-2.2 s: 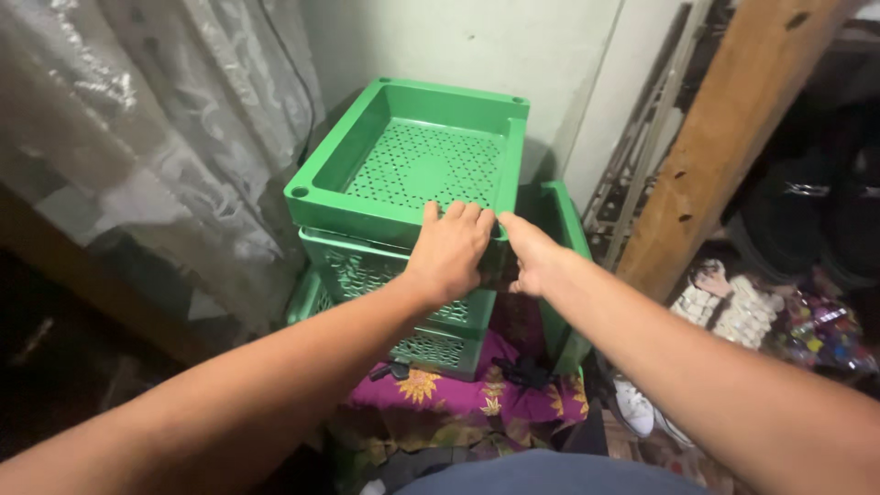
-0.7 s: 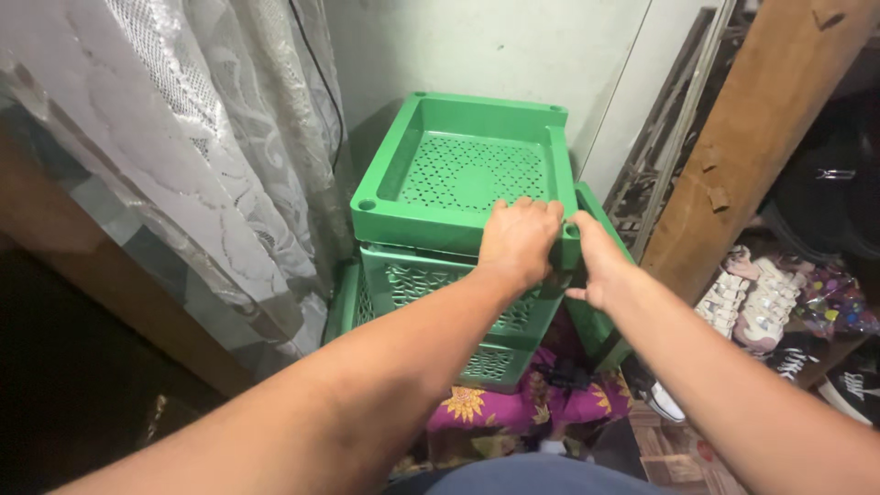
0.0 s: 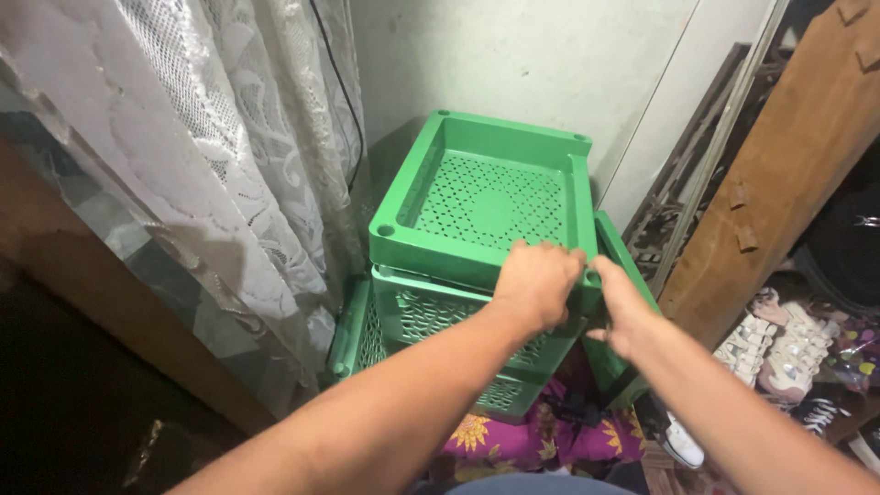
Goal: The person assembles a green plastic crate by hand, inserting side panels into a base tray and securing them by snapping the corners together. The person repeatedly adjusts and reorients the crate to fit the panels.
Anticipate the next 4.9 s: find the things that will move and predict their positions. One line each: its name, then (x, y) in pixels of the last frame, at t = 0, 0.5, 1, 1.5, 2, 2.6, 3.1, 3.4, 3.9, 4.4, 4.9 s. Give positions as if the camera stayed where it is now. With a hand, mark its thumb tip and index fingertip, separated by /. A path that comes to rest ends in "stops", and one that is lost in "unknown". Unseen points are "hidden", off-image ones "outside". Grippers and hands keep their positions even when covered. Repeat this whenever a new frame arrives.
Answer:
left hand: (557, 315)/(570, 268) (550, 303)/(567, 272) (561, 318)/(570, 270) (556, 319)/(568, 271) (561, 305)/(575, 268) (556, 303)/(572, 264) (558, 299)/(577, 256) (565, 294)/(574, 263) (552, 330)/(558, 285) (527, 330)/(522, 304) (510, 324)/(526, 300)
right hand: (591, 259)/(572, 272) (591, 264)/(577, 279) (600, 261)/(583, 274) (594, 261)/(578, 274) (600, 258)/(587, 273) (604, 257)/(588, 271) (595, 254)/(584, 268) (596, 258)/(577, 275) (595, 255)/(582, 267) (595, 258)/(585, 268) (604, 250)/(594, 262)

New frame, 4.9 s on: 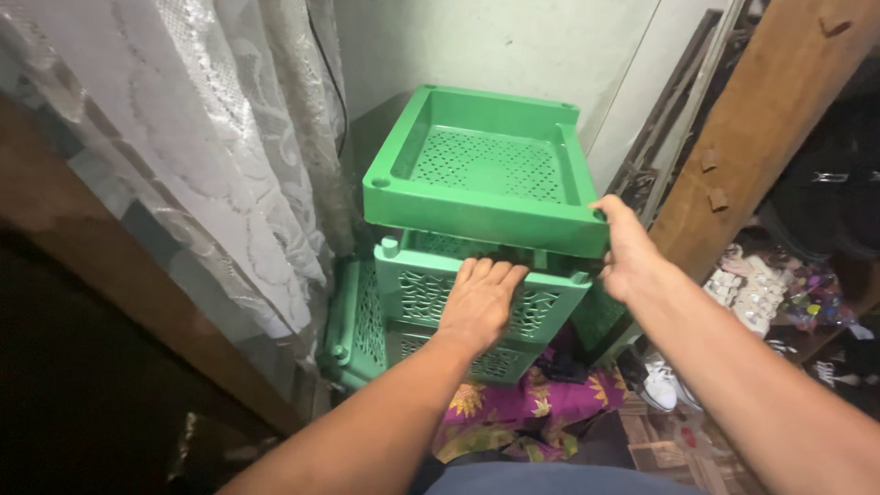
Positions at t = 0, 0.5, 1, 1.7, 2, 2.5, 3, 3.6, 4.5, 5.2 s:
green perforated plastic tray: (487, 169) (492, 174) (492, 172) (494, 191) (486, 177) (478, 175) (507, 173) (452, 168) (496, 163) (513, 164)
green plastic rack with lattice side panels: (465, 305) (469, 307) (466, 308) (467, 317) (460, 319) (476, 325) (497, 290) (499, 288) (506, 278) (500, 282)
left hand: (506, 290)/(520, 266) (517, 287)/(524, 261) (521, 300)/(521, 273) (533, 291)/(514, 286) (527, 292)/(515, 294) (513, 289)/(505, 288) (562, 290)/(465, 281) (556, 281)/(436, 271) (499, 223)/(492, 229) (418, 174)/(431, 207)
right hand: (592, 213)/(583, 225) (595, 207)/(579, 223) (605, 211)/(578, 228) (598, 249)/(584, 261) (599, 228)/(581, 237) (584, 219)/(561, 237) (559, 237)/(537, 254) (556, 108)/(555, 120) (580, 141)/(580, 127) (636, 212)/(645, 202)

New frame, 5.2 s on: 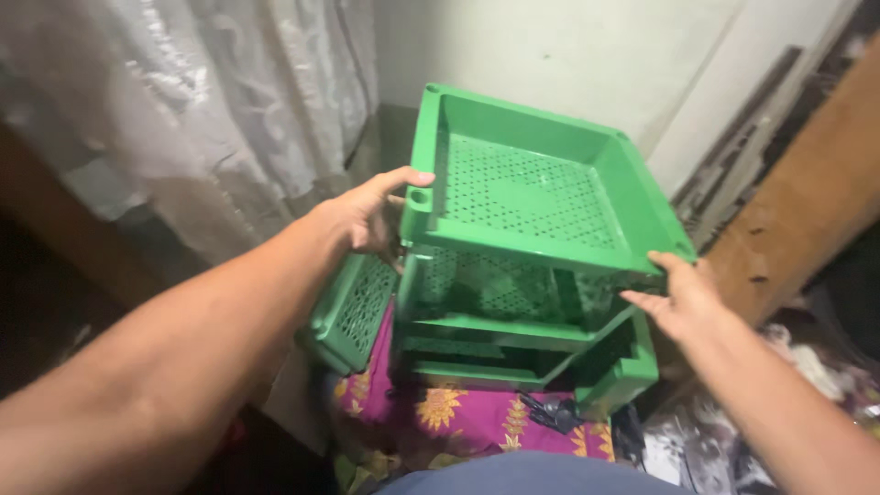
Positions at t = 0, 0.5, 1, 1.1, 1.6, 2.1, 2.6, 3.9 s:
green perforated plastic tray: (529, 186) (511, 190) (519, 198) (522, 203) (505, 190) stops
left hand: (424, 177)/(440, 215) (411, 169)/(418, 204) (467, 212)/(447, 202) (590, 311)/(567, 303) (627, 302)/(594, 302) (606, 306)/(582, 304) (600, 297)/(588, 311) (605, 297)/(572, 287)
right hand: (657, 256)/(670, 249) (614, 269)/(647, 243) (628, 315)/(621, 258) (622, 286)/(631, 225) (597, 262)/(597, 264) (585, 263)/(582, 262) (588, 260)/(575, 271) (600, 242)/(596, 250)

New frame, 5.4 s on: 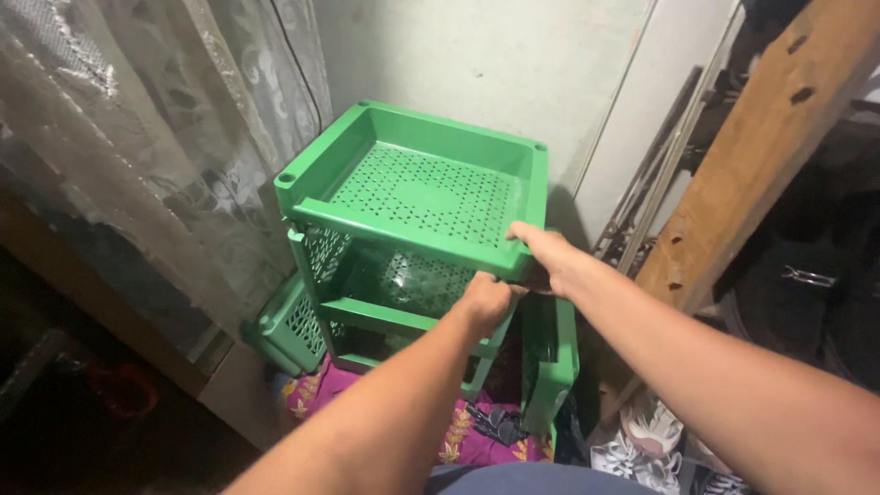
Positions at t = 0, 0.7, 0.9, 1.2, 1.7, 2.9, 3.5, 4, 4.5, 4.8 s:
green perforated plastic tray: (421, 187) (415, 181) (414, 175) (414, 182) (453, 163) (518, 298) (461, 489) outside outside outside
green plastic rack with lattice side panels: (408, 289) (405, 285) (405, 285) (403, 287) (416, 292) (399, 326) stops
left hand: (521, 286)/(503, 271) (524, 282)/(521, 269) (517, 285)/(509, 279) (518, 288)/(505, 270) (528, 302)/(507, 279) (353, 365)/(356, 322) (329, 388)/(358, 403) outside/(245, 436) outside/(542, 436) (831, 487)/(697, 384)
right hand: (508, 227)/(507, 238) (504, 218)/(503, 229) (505, 207)/(507, 214) (508, 217)/(512, 226) (558, 225)/(552, 237) (666, 472)/(674, 384) outside outside/(595, 478) outside outside

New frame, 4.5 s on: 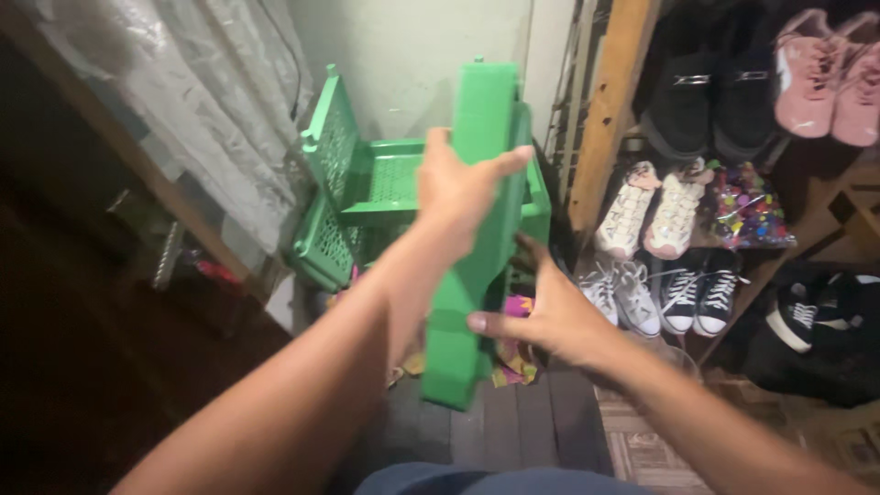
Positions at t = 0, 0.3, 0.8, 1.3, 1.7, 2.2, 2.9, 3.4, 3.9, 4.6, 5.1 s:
green perforated plastic tray: (477, 234) (569, 180) (568, 116) (534, 107) (540, 97) (520, 159) (523, 193) (511, 213) stops
green plastic rack with lattice side panels: (392, 186) (392, 186) (392, 186) (394, 154) (384, 154) (383, 157) (383, 151) (388, 155) (397, 180) stops
left hand: (529, 153)/(462, 136) (609, 105)/(553, 94) (503, 45)/(498, 54) (489, 122)/(470, 108) (480, 129)/(470, 117) (475, 129)/(466, 119) (467, 127)/(459, 121) (447, 148)/(440, 124) (310, 148)/(288, 142) (323, 158)/(292, 141) (301, 142)/(302, 126)
right hand: (476, 324)/(521, 235) (519, 248)/(596, 171) (586, 103)/(606, 74) (532, 57)/(539, 63) (534, 57)/(539, 54) (514, 122)/(520, 121) (509, 168)/(538, 170) (452, 121)/(465, 108) (476, 163)/(483, 134) (485, 155)/(490, 127) (469, 172)/(477, 156)

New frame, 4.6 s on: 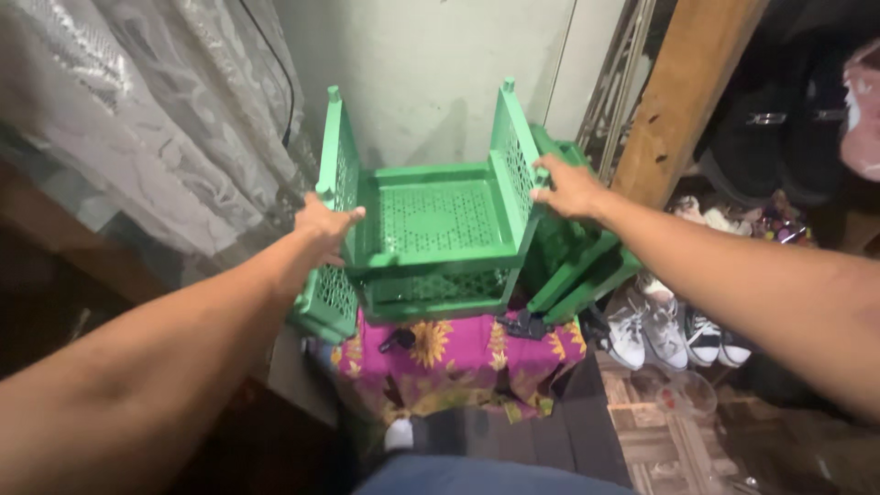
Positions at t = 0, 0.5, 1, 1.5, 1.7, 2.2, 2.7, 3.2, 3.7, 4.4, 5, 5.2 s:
green plastic rack with lattice side panels: (429, 223) (425, 226) (424, 229) (433, 241) (444, 233) (433, 215) (427, 206) (445, 221) (462, 215) (459, 197) (446, 202) (440, 200)
left hand: (356, 216)/(314, 198) (322, 196)/(319, 178) (347, 194)/(301, 173) (539, 250)/(516, 247) (538, 248)/(529, 243) (537, 243)/(516, 248) (536, 240)/(514, 241) (532, 250)/(513, 240) (529, 243)/(506, 239) (526, 231)/(505, 235) (529, 247)/(510, 233) (528, 244)/(510, 236)
right hand: (531, 198)/(533, 168) (525, 223)/(531, 204) (513, 216)/(522, 200) (521, 234)/(528, 214) (518, 220)/(530, 206) (517, 209)/(527, 199) (517, 199)/(533, 191) (520, 213)/(521, 194) (522, 209)/(524, 197) (505, 197)/(515, 186) (507, 203)/(516, 195) (511, 200)/(519, 187)

